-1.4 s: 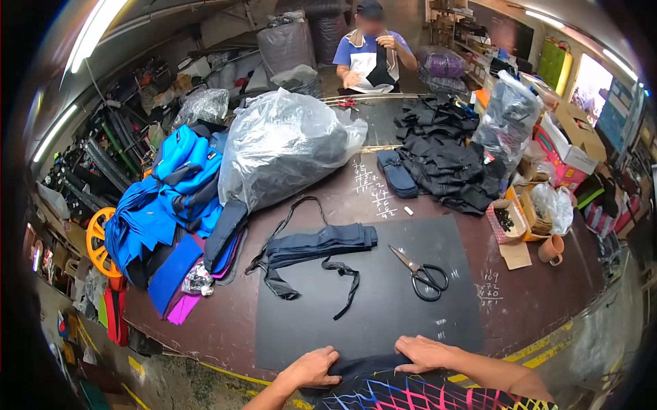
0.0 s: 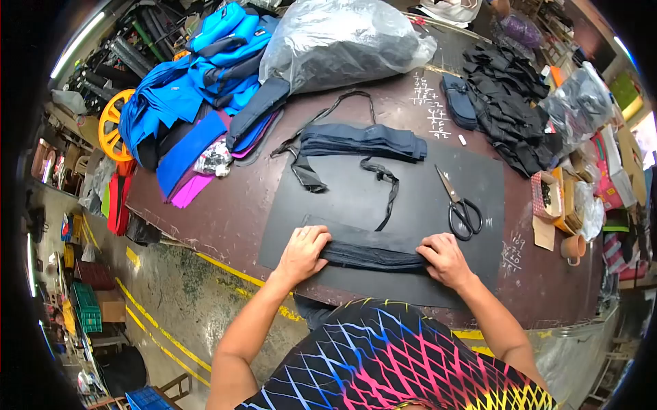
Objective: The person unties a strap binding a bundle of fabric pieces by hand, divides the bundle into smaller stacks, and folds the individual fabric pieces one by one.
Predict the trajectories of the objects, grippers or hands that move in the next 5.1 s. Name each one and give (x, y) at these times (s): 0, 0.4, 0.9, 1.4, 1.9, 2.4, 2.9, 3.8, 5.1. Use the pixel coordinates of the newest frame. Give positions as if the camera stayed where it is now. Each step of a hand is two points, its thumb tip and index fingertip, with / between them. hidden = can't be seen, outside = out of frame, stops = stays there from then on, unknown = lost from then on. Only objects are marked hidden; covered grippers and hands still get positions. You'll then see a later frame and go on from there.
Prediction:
stack of dark navy fabric strips: (372, 251) (351, 248) (334, 252) (339, 249) (340, 250) (346, 248) stops
left hand: (326, 260)/(329, 238) (396, 278)/(388, 232) (355, 268)/(353, 237) (360, 258)/(360, 239) (370, 263)/(370, 237) (373, 247)/(374, 231) (377, 246)/(376, 233) stops
right hand: (430, 262)/(421, 250) (400, 260)/(392, 249) (360, 257)/(341, 238) (368, 252)/(375, 247) (379, 249)/(385, 248) (404, 234)/(411, 235) (394, 240)/(400, 239) (384, 250)/(389, 247) (397, 244)/(404, 241)

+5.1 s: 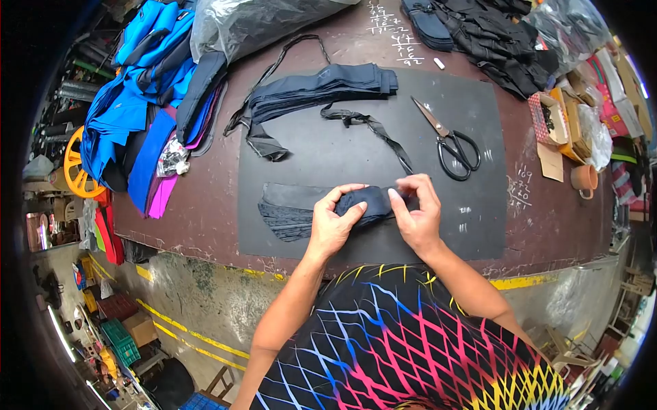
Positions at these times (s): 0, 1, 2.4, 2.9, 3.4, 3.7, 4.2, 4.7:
right hand: (387, 193)/(394, 188) (381, 195)/(388, 192) (379, 197)/(385, 195) (374, 201)/(382, 198) (373, 202)/(380, 202) (384, 191)/(389, 192) (390, 186)/(395, 188) (389, 186)/(396, 187)

